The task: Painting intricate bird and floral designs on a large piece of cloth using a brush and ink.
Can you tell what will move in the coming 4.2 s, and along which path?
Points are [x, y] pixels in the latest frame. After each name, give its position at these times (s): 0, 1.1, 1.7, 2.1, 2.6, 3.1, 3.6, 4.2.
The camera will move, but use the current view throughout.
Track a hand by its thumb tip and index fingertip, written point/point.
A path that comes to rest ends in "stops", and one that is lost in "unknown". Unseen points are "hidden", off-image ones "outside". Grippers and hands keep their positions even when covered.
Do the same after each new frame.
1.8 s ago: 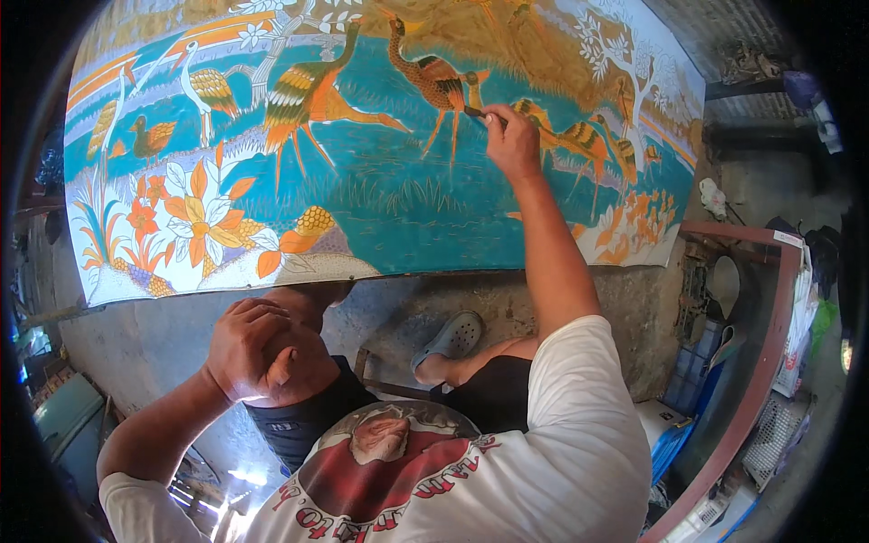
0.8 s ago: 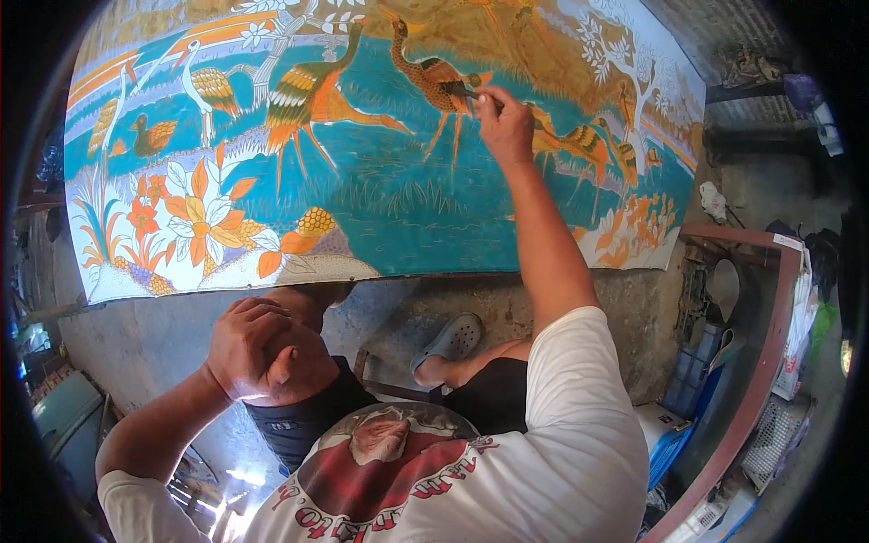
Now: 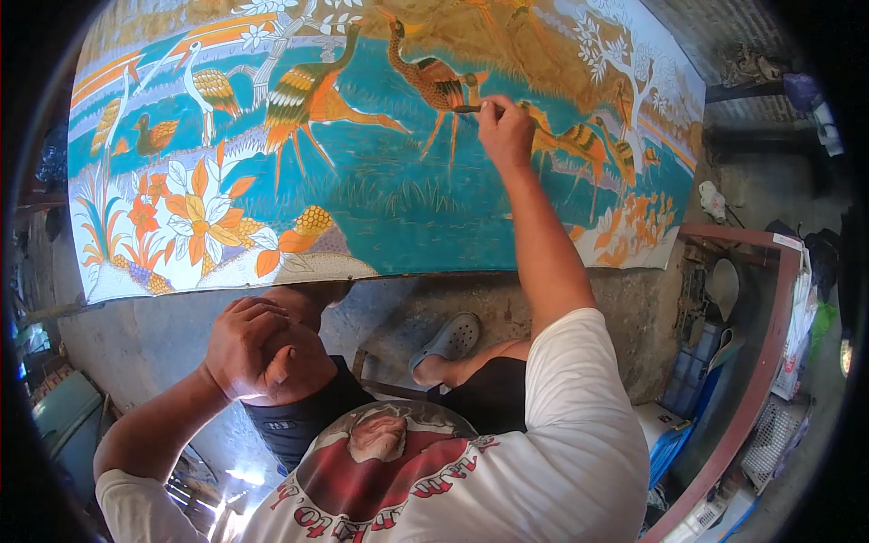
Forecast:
dark paintbrush: [472, 109] [476, 109] [490, 123] [575, 263] [566, 443] [546, 417] [626, 419] [529, 134]
left hand: [294, 357]/[285, 325] [294, 357]/[284, 325] [295, 354]/[286, 324] [292, 346]/[282, 321] [262, 291]/[254, 265] [239, 315]/[221, 274] [312, 356]/[300, 332] [417, 347]/[397, 320]
right hand: [481, 104]/[479, 101] [484, 108]/[482, 104] [498, 120]/[496, 116] [599, 285]/[595, 272] [573, 442]/[574, 440] [539, 419]/[544, 414] [626, 442]/[628, 430] [546, 139]/[540, 129]

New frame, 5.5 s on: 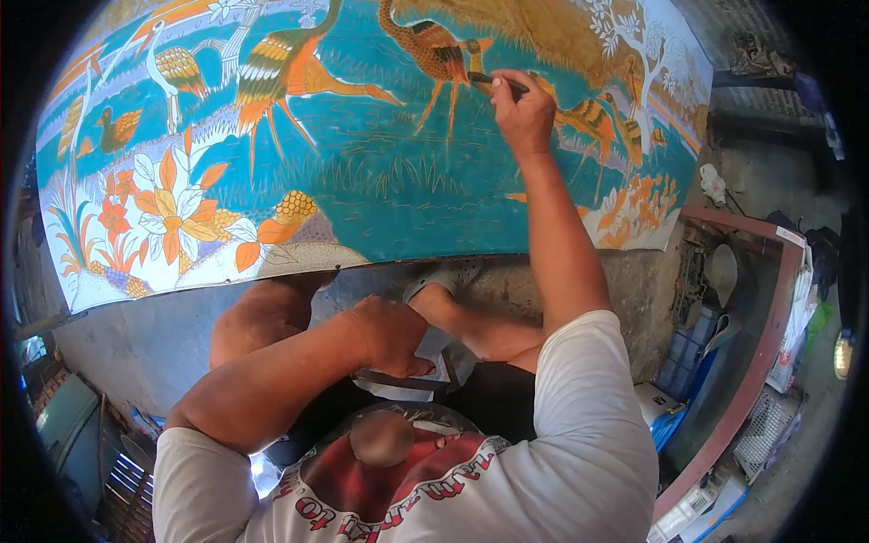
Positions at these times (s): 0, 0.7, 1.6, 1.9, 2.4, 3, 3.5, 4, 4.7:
dark paintbrush: [490, 80] [486, 87] [495, 87] [491, 93] [477, 94] [483, 94] [477, 97] [477, 104] [475, 117]
right hand: [497, 80]/[496, 78] [492, 86]/[492, 84] [504, 83]/[502, 83] [505, 95]/[501, 92] [488, 96]/[484, 91] [491, 95]/[488, 89] [487, 98]/[484, 92] [488, 104]/[484, 99] [486, 114]/[482, 109]

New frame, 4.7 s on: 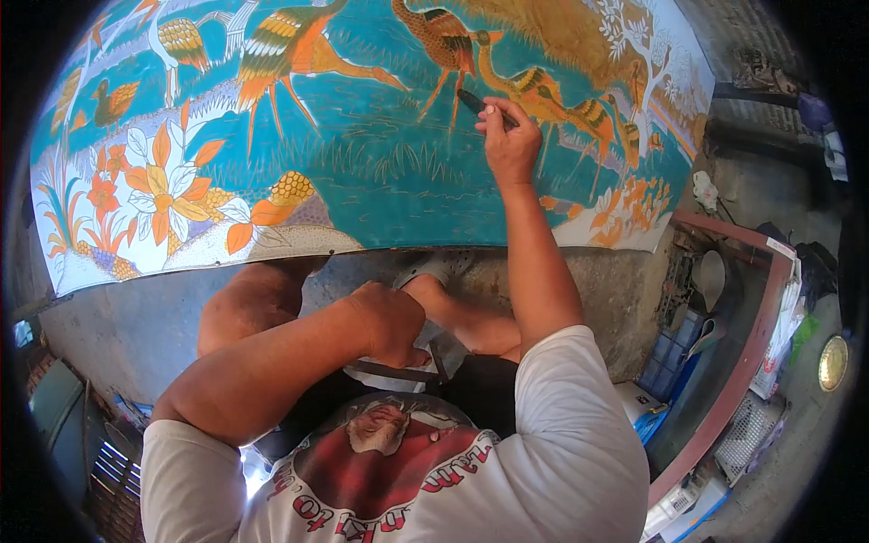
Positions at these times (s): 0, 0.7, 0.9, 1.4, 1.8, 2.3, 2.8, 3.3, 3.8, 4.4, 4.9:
dark paintbrush: [479, 107] [476, 122] [474, 125] [474, 160] [594, 271] [540, 415] [582, 396] [654, 356] [489, 94] [469, 85] [471, 87]
left hand: [420, 362]/[393, 335] [421, 363]/[392, 335] [420, 364]/[392, 335] [420, 359]/[393, 330] [406, 333]/[377, 310] [358, 272]/[340, 271] [326, 283]/[317, 264] [395, 298]/[368, 282] [415, 319]/[383, 293] [420, 339]/[392, 309] [419, 340]/[393, 311]
right hand: [491, 106]/[486, 100] [487, 120]/[483, 116] [486, 124]/[481, 121] [490, 153]/[484, 152] [611, 285]/[605, 276] [556, 412]/[552, 410] [538, 414]/[535, 407] [656, 375]/[655, 364] [506, 100]/[500, 92] [481, 85]/[477, 79] [484, 87]/[480, 82]

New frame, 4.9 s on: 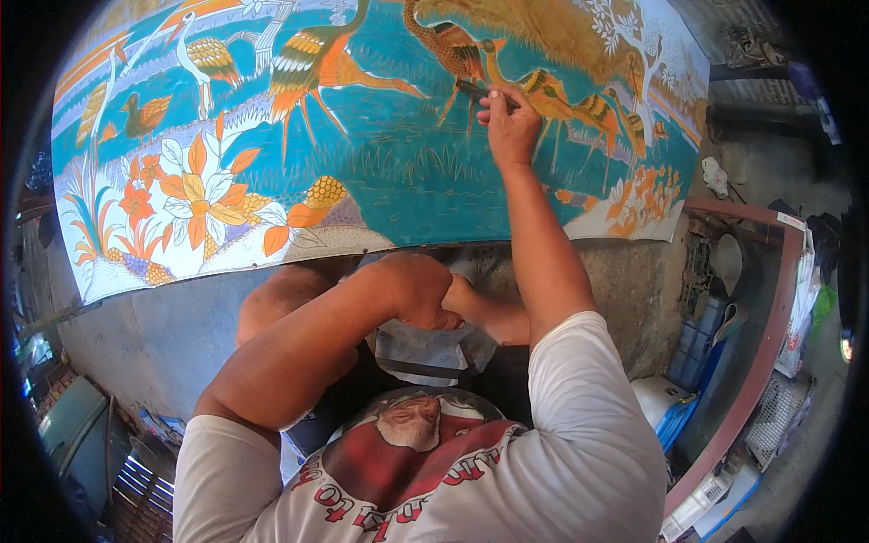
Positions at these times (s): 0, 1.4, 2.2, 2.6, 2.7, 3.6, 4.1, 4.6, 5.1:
dark paintbrush: [482, 92] [473, 112] [457, 149] [471, 133] [470, 119] [430, 84] stops
right hand: [493, 91]/[489, 87] [486, 109]/[481, 106] [476, 144]/[468, 142] [495, 136]/[486, 129] [495, 124]/[487, 116] [447, 88]/[441, 79] stops

